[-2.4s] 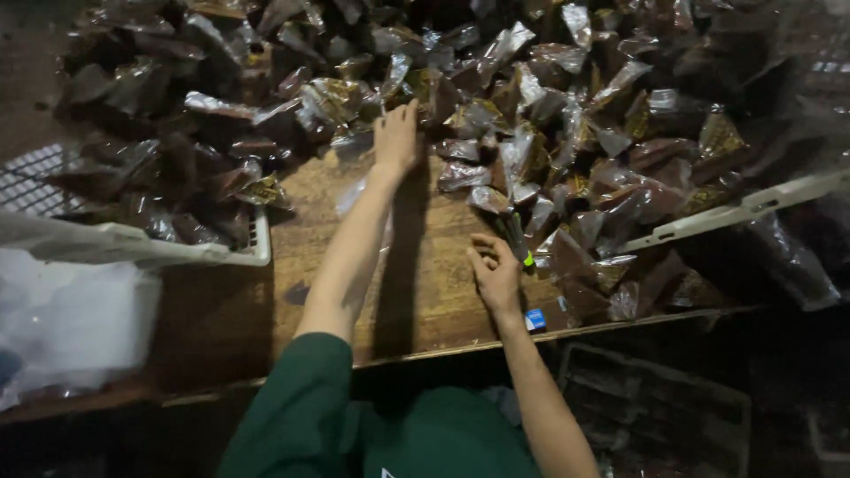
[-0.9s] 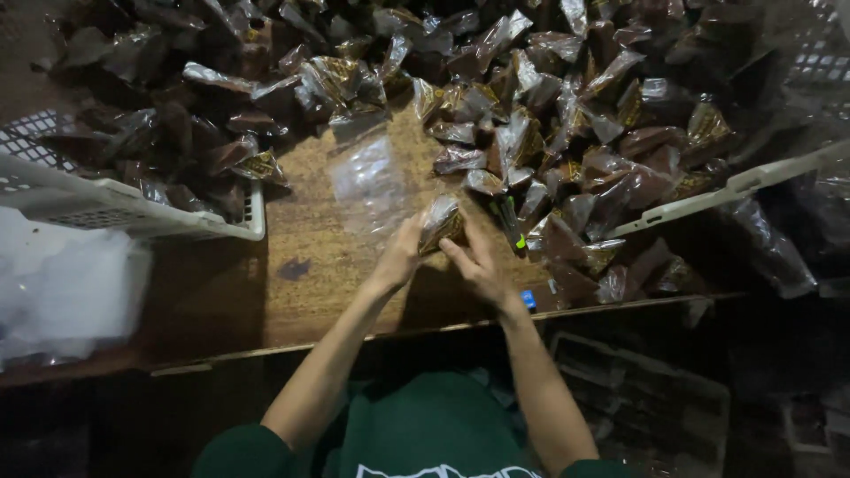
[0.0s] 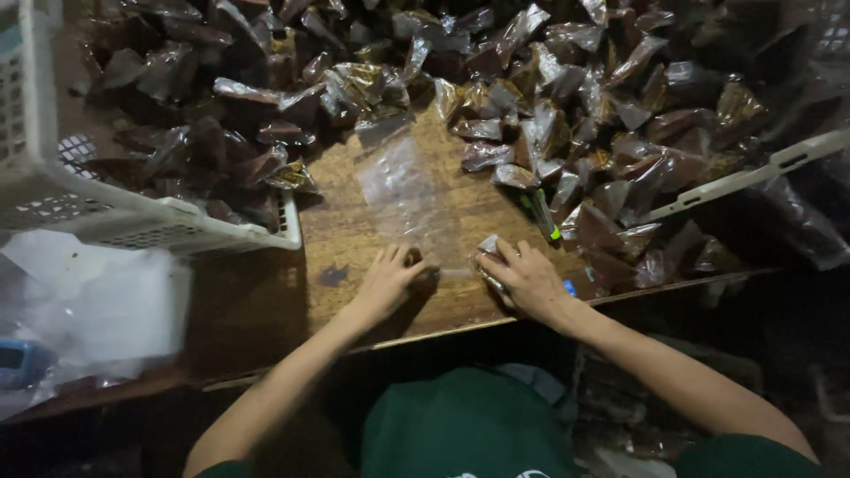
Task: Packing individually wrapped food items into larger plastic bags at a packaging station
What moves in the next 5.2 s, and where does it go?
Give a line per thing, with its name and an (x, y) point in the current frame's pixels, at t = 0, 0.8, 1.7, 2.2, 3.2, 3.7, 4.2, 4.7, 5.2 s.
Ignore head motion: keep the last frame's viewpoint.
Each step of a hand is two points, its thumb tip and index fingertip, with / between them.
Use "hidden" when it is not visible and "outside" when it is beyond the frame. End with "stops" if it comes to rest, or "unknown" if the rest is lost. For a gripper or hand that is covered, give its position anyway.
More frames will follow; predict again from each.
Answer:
long clear plastic bag: (409, 202) (405, 199) (410, 197) (406, 204) (409, 204) (401, 205) (389, 216) (389, 223) (380, 234)
wrapped brown triangular snack: (493, 259) (489, 261) (525, 269) (518, 262) (444, 289) (444, 261) (428, 260) (420, 246) (404, 250)
left hand: (412, 287)/(426, 266) (441, 277)/(430, 265) (455, 278)/(433, 274) (451, 271)/(444, 266) (431, 282)/(436, 270) (439, 286)/(434, 299) (450, 304)/(444, 309) (377, 209)/(360, 187) (306, 166)/(305, 157)
right hand: (492, 283)/(478, 259) (489, 284)/(475, 257) (516, 274)/(519, 251) (509, 275)/(509, 251) (443, 310)/(428, 287) (447, 258)/(453, 238) (441, 260)/(436, 247) (432, 265)/(439, 249) (441, 284)/(433, 271)

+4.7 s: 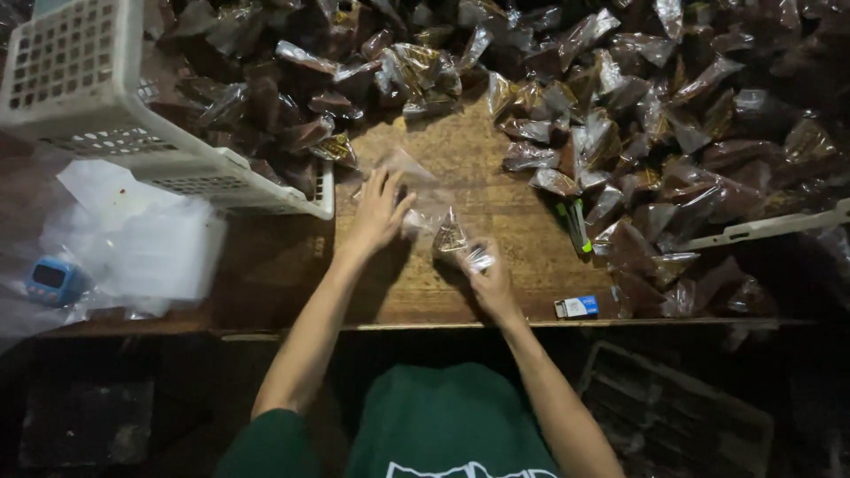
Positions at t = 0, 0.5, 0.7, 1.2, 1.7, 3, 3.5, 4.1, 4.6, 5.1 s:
long clear plastic bag: (425, 212) (416, 221) (417, 227) (440, 236) (440, 236) (424, 223) (423, 216) (435, 203) (458, 183) (440, 195)
wrapped brown triangular snack: hidden hidden (267, 110) (389, 136) (528, 249) (528, 275) (473, 268) (471, 248) (452, 216) (440, 219)
left hand: (414, 197)/(401, 173) (352, 145)/(352, 135) (299, 108)/(248, 79) (404, 154)/(367, 132) (298, 91)/(287, 64) (466, 280)/(461, 234) (490, 297)/(466, 217) (475, 276)/(476, 223) (434, 261)/(453, 241) (434, 268)/(430, 265)
right hand: (459, 261)/(468, 247) (465, 281)/(459, 267) (477, 289)/(469, 285) (518, 244)/(527, 224) (524, 258)/(523, 265) (530, 291)/(527, 256) (483, 290)/(494, 255) (487, 241)/(484, 262) (460, 262)/(437, 198) (446, 213)/(434, 193)

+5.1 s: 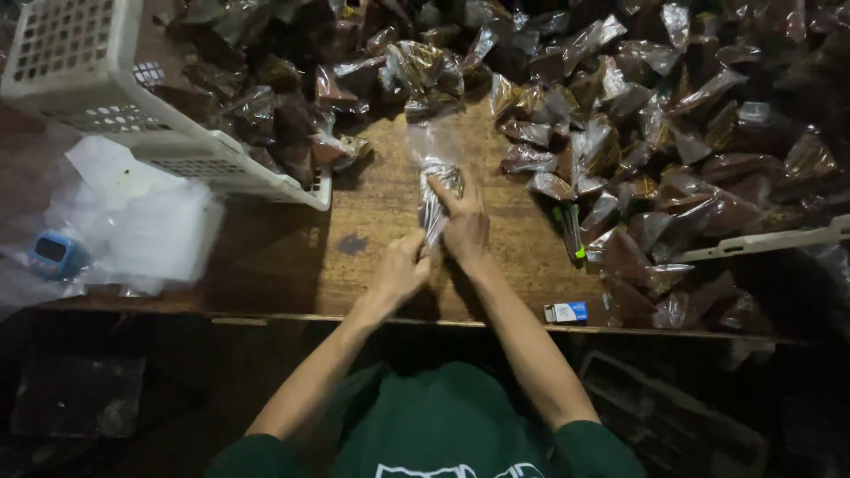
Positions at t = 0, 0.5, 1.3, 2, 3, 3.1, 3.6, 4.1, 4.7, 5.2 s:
long clear plastic bag: (437, 186) (451, 179) (454, 173) (454, 173) (456, 169) (456, 168) (455, 173) stops
wrapped brown triangular snack: (436, 210) (454, 199) (461, 196) hidden hidden hidden hidden hidden hidden hidden
wrapped brown triangular snack: (340, 150) (348, 153) (357, 180) stops
wrapped brown triangular snack: hidden hidden (471, 241) (494, 212) (527, 260) (527, 278) (545, 281) (535, 268) (476, 233) (473, 225)
wrapped brown triangular snack: hidden hidden (322, 77) (446, 214) (520, 262) (522, 281) (540, 287) (529, 268) hidden hidden
left hand: (428, 259)/(423, 255) (357, 164)/(349, 143) (342, 106)/(339, 67) (432, 212)/(416, 180) (449, 246)/(457, 208) (457, 238)/(460, 208) (459, 233)/(462, 220) (459, 234)/(466, 219) (450, 242)/(442, 240) (465, 253)/(462, 253)
right hand: (441, 204)/(430, 182) (451, 257)/(442, 220) (475, 248)/(471, 232) (475, 216)/(487, 198) (518, 288)/(528, 238) (517, 297)/(528, 266) (552, 303)/(533, 280) (533, 279)/(526, 253) (472, 226)/(478, 212) (472, 227)/(483, 217)

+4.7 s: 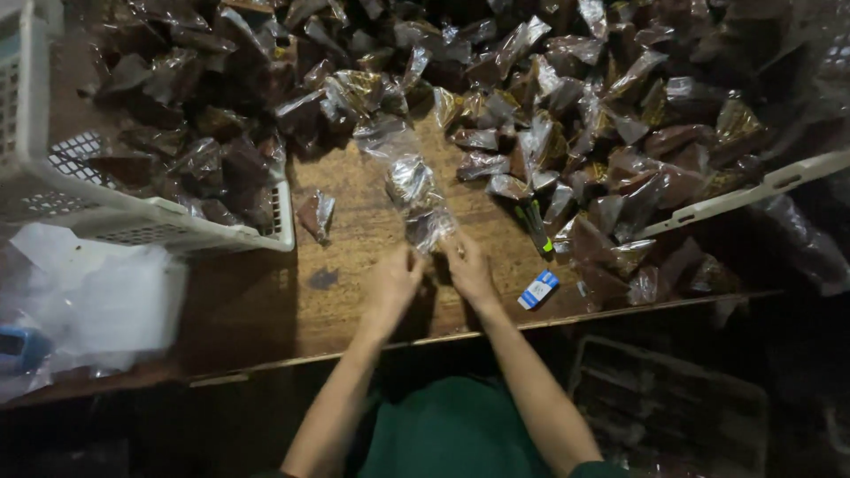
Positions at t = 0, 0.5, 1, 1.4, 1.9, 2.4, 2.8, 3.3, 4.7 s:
long clear plastic bag: (409, 186) (412, 191) (401, 203) (405, 205) (405, 205) (405, 205) (405, 205) (405, 205) (431, 199)
wrapped brown triangular snack: (445, 246) (442, 237) (424, 225) hidden hidden hidden hidden hidden hidden
wrapped brown triangular snack: (509, 189) (509, 189) (509, 189) (509, 189) (520, 235) (515, 247) (506, 254) (499, 263) (439, 245)
wrapped brown triangular snack: (482, 166) (482, 166) (482, 166) (494, 164) (520, 183) (514, 146) (458, 225) (469, 263) (433, 230)
left hand: (422, 258)/(414, 258) (439, 267)/(437, 267) (447, 280)/(442, 275) (478, 175)/(491, 147) (518, 192)/(521, 162) (529, 165)/(509, 128) (459, 241)/(465, 208) (461, 266)/(463, 251) (436, 240)/(443, 219)
right hand: (440, 239)/(444, 225) (442, 240)/(451, 227) (429, 244)/(432, 222) (482, 273)/(480, 250) (521, 253)/(523, 242) (516, 261)/(529, 238) (519, 260)/(517, 241) (498, 251)/(490, 236) (456, 287)/(470, 297)

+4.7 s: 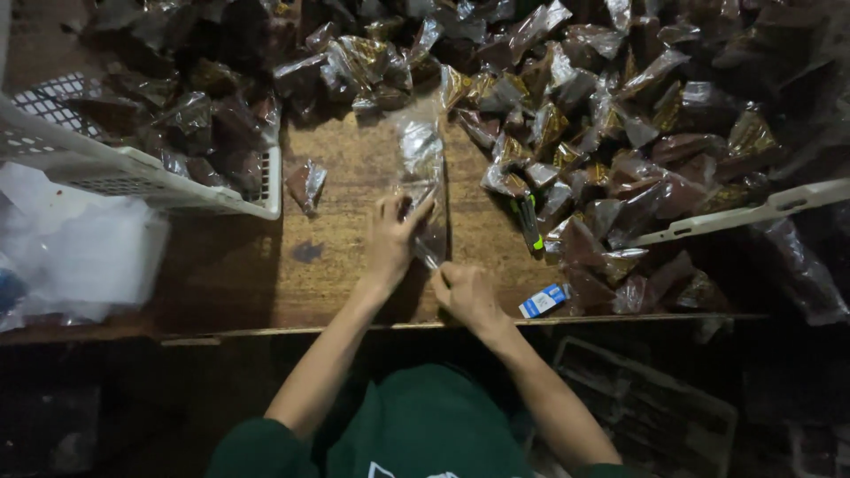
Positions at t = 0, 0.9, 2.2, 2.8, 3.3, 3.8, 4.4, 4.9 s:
long clear plastic bag: (421, 179) (412, 172) (417, 172) (412, 173) (412, 168) (410, 170) (402, 171) (402, 174)
wrapped brown triangular snack: (505, 183) (505, 183) (529, 235) (496, 275) (482, 265) (416, 256) (427, 238) (421, 225)
wrapped brown triangular snack: (511, 153) (511, 153) (524, 185) (487, 257) (482, 253) (412, 249) hidden hidden
left hand: (421, 223)/(431, 202) (439, 248)/(433, 230) (514, 209)/(517, 166) (425, 283)/(429, 229) (421, 267)/(424, 231) (397, 247)/(397, 227) (423, 263)/(422, 258) (430, 268)/(427, 271)
right hand: (435, 272)/(449, 285) (453, 252)/(439, 220) (515, 245)/(552, 223) (483, 290)/(499, 255) (477, 289)/(467, 258) (401, 268)/(399, 240) (436, 239)/(442, 222) (423, 247)/(428, 228)

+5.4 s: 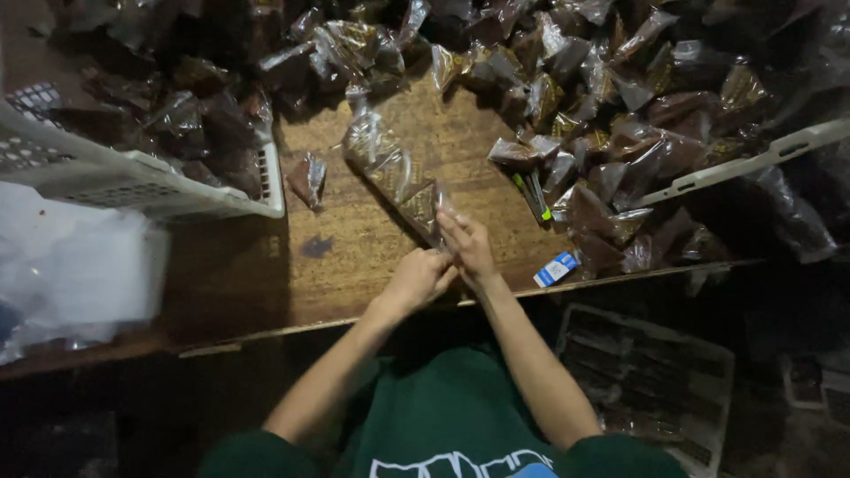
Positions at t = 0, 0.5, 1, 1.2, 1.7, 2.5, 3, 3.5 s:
long clear plastic bag: (396, 179) (463, 239) (504, 255) (493, 240) (474, 227) (437, 208) (437, 199) (437, 191)
left hand: (457, 269)/(448, 271) (483, 267)/(492, 221) (507, 262)/(516, 227) (499, 245)/(504, 215) (470, 199)/(471, 166) (440, 268)/(437, 260) (426, 249)/(420, 261) (431, 241)/(430, 230)
right hand: (434, 214)/(435, 213) (489, 238)/(464, 207) (583, 301)/(535, 292) (548, 233)/(527, 214) (457, 167)/(482, 144) (439, 266)/(439, 258) (441, 244)/(434, 236) (445, 234)/(444, 226)

